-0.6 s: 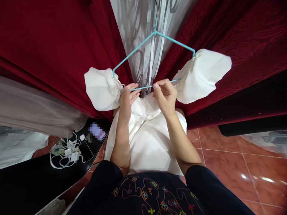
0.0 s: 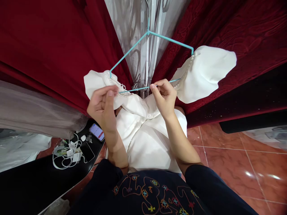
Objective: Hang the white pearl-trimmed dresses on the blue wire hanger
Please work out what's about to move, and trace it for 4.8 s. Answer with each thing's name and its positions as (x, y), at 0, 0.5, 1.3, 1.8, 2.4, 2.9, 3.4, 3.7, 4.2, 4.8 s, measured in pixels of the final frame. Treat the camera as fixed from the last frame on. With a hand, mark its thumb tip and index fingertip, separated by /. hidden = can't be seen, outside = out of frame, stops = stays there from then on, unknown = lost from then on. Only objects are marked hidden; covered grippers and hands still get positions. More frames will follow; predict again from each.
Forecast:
white pearl-trimmed dress: (146, 122) (145, 122) (142, 124) (140, 125) (144, 123) (141, 128) (140, 127) (136, 127) (137, 125) (140, 126)
blue wire hanger: (148, 32) (150, 33) (148, 32) (146, 34) (145, 33) (147, 34) (156, 32) (153, 33) (151, 32) (151, 33)
left hand: (110, 90)/(115, 88) (94, 80)/(99, 75) (128, 92)/(131, 89) (122, 91)/(125, 90) (121, 92)/(124, 91) (123, 92)/(127, 90) (110, 93)/(112, 94) (89, 77)/(88, 81) (94, 62)/(92, 66) (123, 87)/(131, 93)
right hand: (151, 86)/(153, 90) (154, 85)/(156, 90) (148, 86)/(150, 89) (172, 79)/(190, 58) (224, 69)/(217, 69) (163, 89)/(157, 82) (166, 87)/(161, 86) (159, 88)/(156, 87) (156, 89)/(154, 88) (160, 87)/(157, 88)

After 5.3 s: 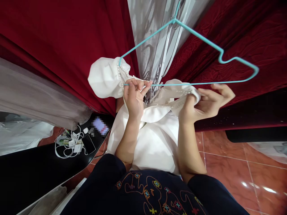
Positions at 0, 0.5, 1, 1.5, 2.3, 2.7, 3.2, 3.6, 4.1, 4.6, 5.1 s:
blue wire hanger: (175, 21) (172, 18) (173, 18) (172, 21) (173, 22) (170, 22) (169, 19) (169, 16) (172, 19) (173, 20) (176, 22)
left hand: (131, 79)/(137, 86) (126, 77)/(131, 85) (128, 77)/(132, 85) (149, 89)/(149, 89) (103, 70)/(110, 62) (109, 86)/(111, 84) (128, 84)/(128, 85) (120, 85)/(122, 88) (133, 84)/(131, 85) (138, 86)/(136, 86) (104, 84)/(104, 77)

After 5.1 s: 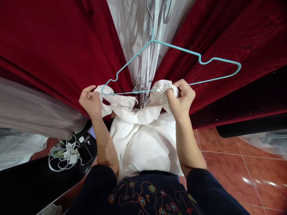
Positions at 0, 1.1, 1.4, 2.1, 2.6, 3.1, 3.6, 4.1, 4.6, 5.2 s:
blue wire hanger: (152, 41) (147, 39) (146, 39) (146, 40) (148, 39) (151, 40) (149, 40) (145, 38) (144, 39) (148, 40)
left hand: (97, 93)/(96, 86) (122, 88)/(126, 97) (120, 88)/(124, 96) (122, 86)/(126, 95) (119, 89)/(121, 88) (102, 79)/(108, 75) (122, 96)/(120, 91) (122, 93)/(123, 92) (119, 92)/(121, 93) (125, 94)/(125, 92)
right hand: (166, 88)/(171, 94) (184, 94)/(196, 87) unknown

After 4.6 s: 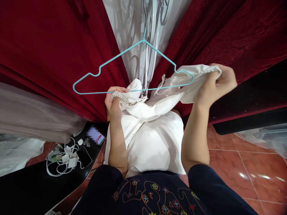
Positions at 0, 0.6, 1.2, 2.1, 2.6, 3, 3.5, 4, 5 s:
blue wire hanger: (143, 40) (147, 42) (151, 41) (149, 41) (146, 40) (145, 40) (147, 41) stops
left hand: (119, 93)/(121, 93) (125, 95)/(125, 93) (89, 84)/(87, 83) (121, 88)/(125, 99) (110, 86)/(118, 98) (111, 86)/(117, 98) (119, 87)/(123, 97) (118, 94)/(112, 91) (119, 100)/(119, 98)
right hand: (214, 72)/(207, 69) (155, 93)/(151, 90) (162, 92)/(158, 90) (160, 98)/(160, 90) (212, 79)/(221, 79) (180, 70)/(186, 69) (147, 93)/(146, 91) (152, 95)/(150, 92) (149, 91)/(148, 93)

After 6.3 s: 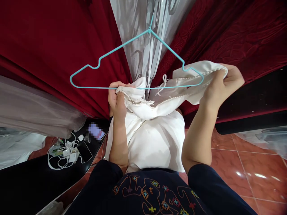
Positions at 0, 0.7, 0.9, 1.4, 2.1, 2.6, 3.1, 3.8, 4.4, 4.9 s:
white pearl-trimmed dress: (147, 122) (146, 127) (144, 125) (141, 125) (146, 124) (146, 121) (146, 121) (145, 122) stops
blue wire hanger: (150, 30) (154, 32) (157, 32) (156, 33) (154, 32) (151, 31) (149, 32) (154, 32) stops
left hand: (121, 87)/(123, 87) (135, 90)/(134, 89) (118, 94)/(115, 94) (106, 73)/(97, 66) (129, 85)/(128, 88) (120, 84)/(117, 91) (121, 84)/(117, 90) (126, 89)/(129, 91) (86, 75)/(89, 73) (127, 95)/(124, 89)
right hand: (216, 72)/(210, 69) (157, 87)/(153, 88) (161, 88)/(159, 86) (158, 89)/(156, 88) (161, 90)/(156, 85) (222, 71)/(232, 74) unknown

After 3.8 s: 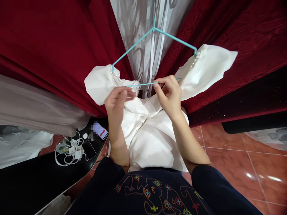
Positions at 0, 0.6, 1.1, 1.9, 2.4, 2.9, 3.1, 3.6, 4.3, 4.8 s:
left hand: (127, 88)/(130, 90) (88, 76)/(91, 73) (129, 94)/(126, 88) (126, 86)/(126, 86) (131, 85)/(129, 84) (130, 90)/(125, 88) (110, 91)/(105, 90) (110, 66)/(101, 62) (131, 82)/(134, 86) (124, 84)/(127, 90)
right hand: (155, 84)/(153, 84) (157, 85)/(155, 86) (152, 86)/(150, 86) (207, 59)/(200, 60) (223, 91)/(220, 90) (165, 87)/(160, 84) (172, 84)/(166, 84) (169, 86)/(163, 84) (170, 90)/(167, 82) (226, 64)/(241, 60)

